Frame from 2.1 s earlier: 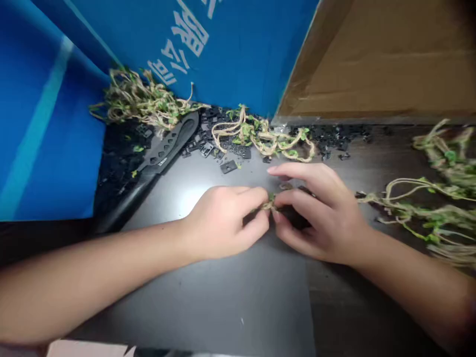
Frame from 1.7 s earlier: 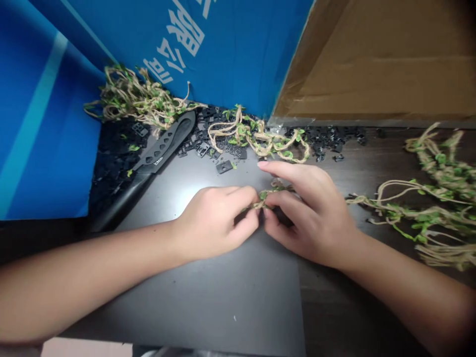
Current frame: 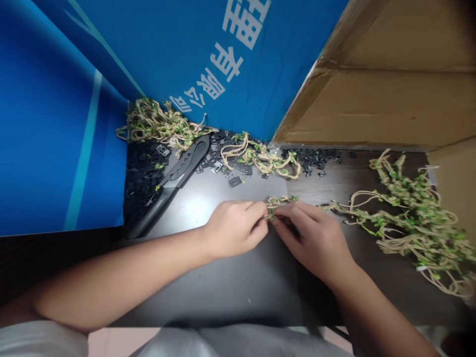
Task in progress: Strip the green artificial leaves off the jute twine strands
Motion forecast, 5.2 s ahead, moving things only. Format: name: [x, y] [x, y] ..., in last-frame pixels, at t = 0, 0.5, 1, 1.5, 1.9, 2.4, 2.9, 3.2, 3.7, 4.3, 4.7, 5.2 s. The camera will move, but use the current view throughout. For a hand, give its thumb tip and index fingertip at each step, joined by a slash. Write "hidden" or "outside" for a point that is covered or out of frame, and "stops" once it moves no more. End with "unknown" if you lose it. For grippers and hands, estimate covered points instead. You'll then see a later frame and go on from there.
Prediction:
jute twine strand with green leaves: [274, 207] [275, 212] [275, 210] [275, 209] [275, 207] [274, 205] [274, 204] [274, 204] [274, 204] [274, 206] [280, 216] [282, 216]
left hand: [262, 218]/[261, 220] [263, 221]/[262, 223] [261, 218]/[261, 220] [261, 218]/[262, 221] [261, 217]/[261, 220] [261, 217]/[261, 218] [262, 217]/[261, 219] [261, 217]/[261, 219] [261, 217]/[262, 220] [261, 216]/[260, 219] [265, 225]/[269, 227] [265, 221]/[263, 227]
right hand: [277, 221]/[275, 216] [278, 228]/[281, 232] [282, 226]/[280, 232] [286, 226]/[278, 225] [278, 222]/[278, 221] [284, 223]/[273, 213] [276, 223]/[274, 218] [284, 222]/[274, 218] [278, 220]/[274, 216] [282, 225]/[274, 215] [298, 217]/[287, 196] [309, 208]/[308, 186]

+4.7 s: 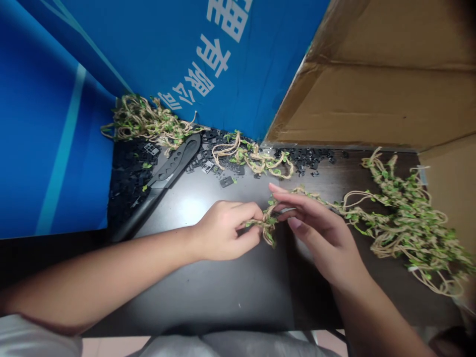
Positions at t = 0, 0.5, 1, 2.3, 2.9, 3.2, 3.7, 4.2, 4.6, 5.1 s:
jute twine strand with green leaves: [269, 218] [271, 218] [268, 215] [269, 232] [269, 231] [269, 231] [271, 226] [273, 232] [280, 223] [304, 216]
left hand: [255, 227]/[259, 229] [254, 223]/[252, 229] [254, 222]/[253, 228] [262, 242]/[262, 233] [261, 242]/[261, 233] [262, 241]/[261, 231] [267, 230]/[268, 229] [279, 242]/[278, 237] [267, 220]/[260, 220] [252, 211]/[253, 206]
right hand: [288, 219]/[276, 198] [299, 209]/[297, 187] [297, 207]/[295, 202] [281, 234]/[272, 233] [279, 238]/[273, 237] [279, 235]/[269, 232] [281, 236]/[273, 235] [278, 242]/[275, 241] [294, 224]/[291, 226] [386, 196]/[354, 200]

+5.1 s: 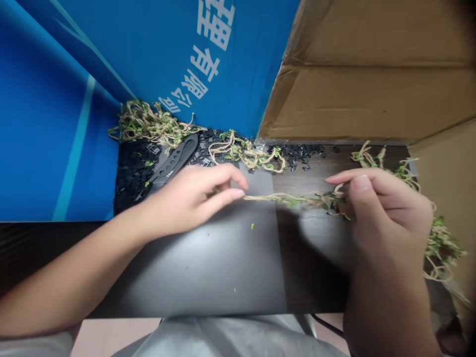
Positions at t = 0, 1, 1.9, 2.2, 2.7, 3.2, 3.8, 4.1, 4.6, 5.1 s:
jute twine strand with green leaves: [286, 200] [269, 232] [269, 236] [265, 245] [261, 238] [255, 234] [256, 226] [258, 231] stops
left hand: [240, 198]/[242, 194] [256, 229]/[264, 230] [251, 238]/[260, 238] [251, 236]/[256, 236] [243, 244]/[241, 250] [238, 235]/[238, 239] [246, 248]/[245, 237] [253, 243]/[250, 235] [253, 243]/[252, 241] [244, 233]/[235, 238]
right hand: [355, 178]/[331, 185] [280, 237]/[276, 241] [282, 238]/[289, 250] [266, 268]/[263, 244] [281, 235]/[279, 234] [282, 238]/[279, 238] [277, 248]/[269, 231] [269, 241]/[262, 228] [270, 242]/[267, 234] [278, 234]/[273, 231]

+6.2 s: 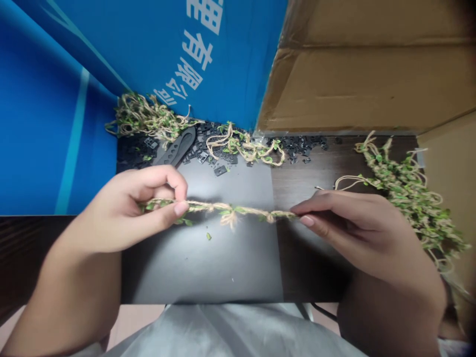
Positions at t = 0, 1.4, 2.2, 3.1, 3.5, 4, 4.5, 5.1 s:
jute twine strand with green leaves: [234, 211] [250, 215] [253, 192] [285, 210] [279, 201] [260, 197] [257, 201] [261, 200]
right hand: [302, 221]/[295, 217] [340, 220]/[341, 225] [355, 190]/[355, 196] [300, 211]/[304, 214] [369, 171]/[380, 180] [259, 206]/[260, 213] [265, 201]/[262, 201] [267, 204]/[265, 203]

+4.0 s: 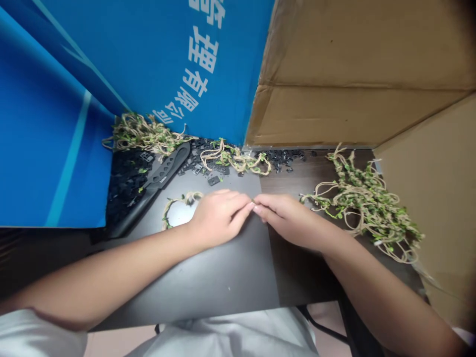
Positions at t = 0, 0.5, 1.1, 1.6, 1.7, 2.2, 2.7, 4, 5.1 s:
left hand: [252, 206]/[245, 213] [249, 210]/[248, 211] [250, 207]/[248, 213] [253, 199]/[252, 211] [252, 199]/[252, 210] [247, 206]/[257, 203] [250, 210]/[252, 211] [252, 207]/[252, 211] [249, 209]/[247, 213]
right hand: [252, 210]/[252, 217] [257, 205]/[254, 206] [259, 207]/[257, 208] [261, 197]/[254, 192] [260, 197]/[252, 192] [251, 210]/[254, 212] [256, 209]/[259, 211] [260, 205]/[260, 206] [260, 204]/[256, 205]

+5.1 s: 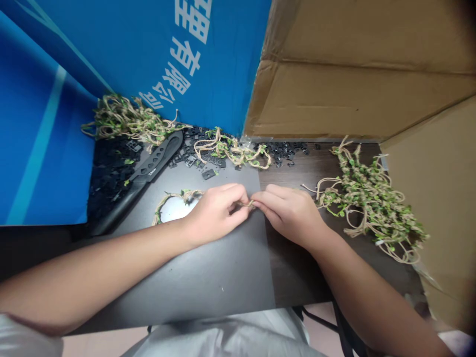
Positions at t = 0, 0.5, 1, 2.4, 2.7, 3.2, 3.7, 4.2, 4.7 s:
jute twine strand with green leaves: [251, 203] [251, 201] [250, 198] [252, 189] [252, 190] [252, 190] [251, 198] stops
left hand: [245, 207]/[243, 211] [248, 202]/[250, 200] [245, 201]/[246, 201] [251, 196]/[249, 199] [251, 195]/[249, 198] [252, 197]/[250, 197] [244, 205]/[248, 203] [245, 204]/[246, 207] [244, 206]/[243, 209]
right hand: [258, 201]/[253, 202] [258, 200]/[255, 201] [263, 201]/[254, 203] [260, 197]/[258, 193] [259, 198]/[255, 195] [259, 197]/[256, 197] [255, 206]/[256, 208] [253, 207]/[256, 206] [256, 209]/[259, 215]

